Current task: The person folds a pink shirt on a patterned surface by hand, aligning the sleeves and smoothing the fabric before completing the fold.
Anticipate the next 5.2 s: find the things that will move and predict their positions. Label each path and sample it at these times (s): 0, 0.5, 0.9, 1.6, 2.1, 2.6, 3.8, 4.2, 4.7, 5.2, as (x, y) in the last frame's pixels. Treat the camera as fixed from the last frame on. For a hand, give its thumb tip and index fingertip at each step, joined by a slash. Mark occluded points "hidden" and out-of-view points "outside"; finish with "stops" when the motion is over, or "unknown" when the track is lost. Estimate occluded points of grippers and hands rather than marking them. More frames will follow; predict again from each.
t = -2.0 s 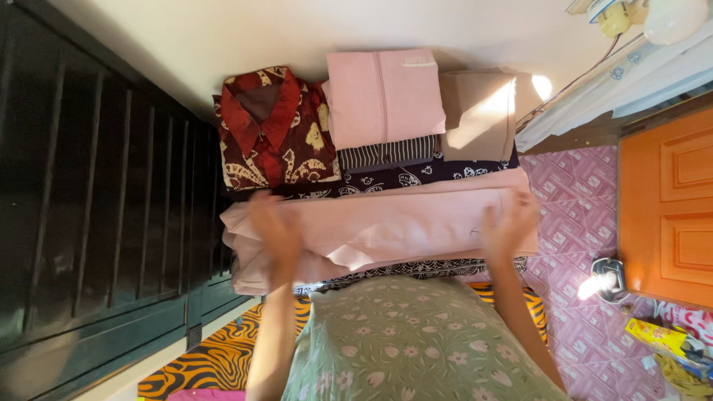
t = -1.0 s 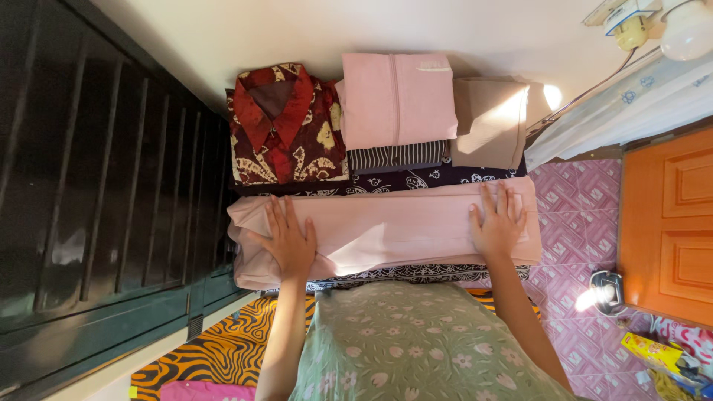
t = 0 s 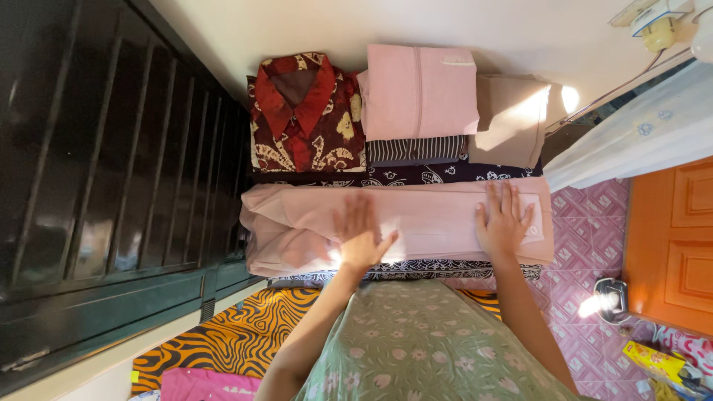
left hand: (395, 234)/(371, 198) (324, 212)/(298, 189) (324, 213)/(297, 190) (333, 218)/(317, 195) (393, 228)/(384, 199) (390, 227)/(382, 199) (404, 230)/(403, 201) (364, 219)/(349, 191) (297, 203)/(279, 182) (287, 202)/(268, 183)
right hand: (478, 207)/(490, 184) (474, 201)/(489, 182) (359, 240)/(350, 212) (452, 215)/(469, 191) (486, 220)/(499, 195) (525, 207)/(542, 206) (414, 229)/(416, 206) (471, 216)/(483, 190) (489, 212)/(498, 190) (413, 202)/(423, 182)

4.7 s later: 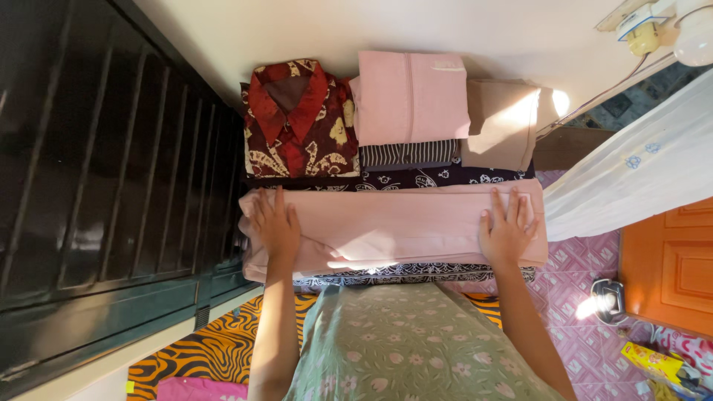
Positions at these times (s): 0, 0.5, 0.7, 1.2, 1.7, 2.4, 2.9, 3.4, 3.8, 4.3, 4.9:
left hand: (293, 207)/(276, 187) (284, 206)/(265, 188) (285, 210)/(267, 190) (283, 214)/(271, 193) (283, 218)/(262, 194) (281, 239)/(273, 212) (258, 257)/(254, 260) (241, 255)/(239, 254) (283, 269)/(281, 251) (286, 263)/(291, 241) (291, 231)/(281, 207)
right hand: (484, 214)/(493, 192) (409, 205)/(419, 185) (312, 221)/(309, 194) (374, 233)/(378, 206) (319, 230)/(327, 202) (389, 239)/(400, 216) (296, 260)/(290, 245) (294, 255)/(288, 237) (313, 260)/(299, 241) (315, 246)/(307, 231) (300, 228)/(301, 208)

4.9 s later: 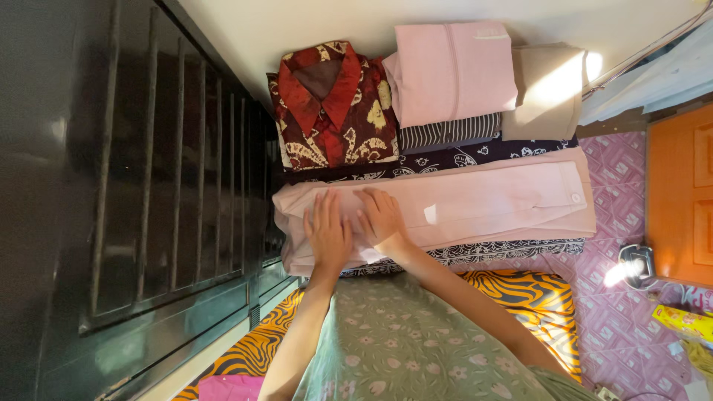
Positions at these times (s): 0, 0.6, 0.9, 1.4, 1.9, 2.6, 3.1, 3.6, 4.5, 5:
left hand: (344, 219)/(332, 194) (333, 218)/(316, 190) (332, 217)/(318, 193) (331, 221)/(327, 195) (348, 219)/(342, 195) (442, 214)/(432, 183) (488, 211)/(484, 179) (376, 203)/(354, 181) (470, 223)/(473, 214) (476, 231)/(474, 220)
right hand: (357, 215)/(356, 193) (459, 206)/(470, 180) (472, 191)/(492, 171) (389, 217)/(392, 186) (517, 197)/(533, 174) (559, 181)/(565, 156) (490, 202)/(491, 173) (561, 177)/(569, 156) (533, 226)/(541, 192) (600, 222)/(595, 192)

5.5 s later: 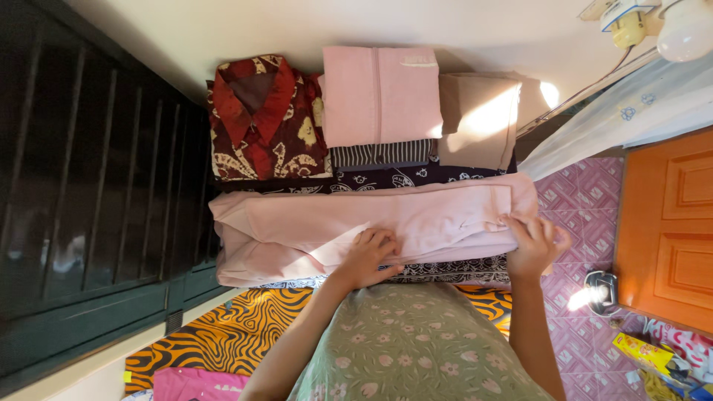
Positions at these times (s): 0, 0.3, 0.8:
pink long-sleeved shirt: (379, 231) (379, 231) (365, 226)
left hand: (399, 270)/(394, 253) (399, 247)/(399, 238) (379, 222)/(379, 214)
right hand: (516, 227)/(504, 217) (480, 215)/(475, 206) (399, 262)/(395, 242)

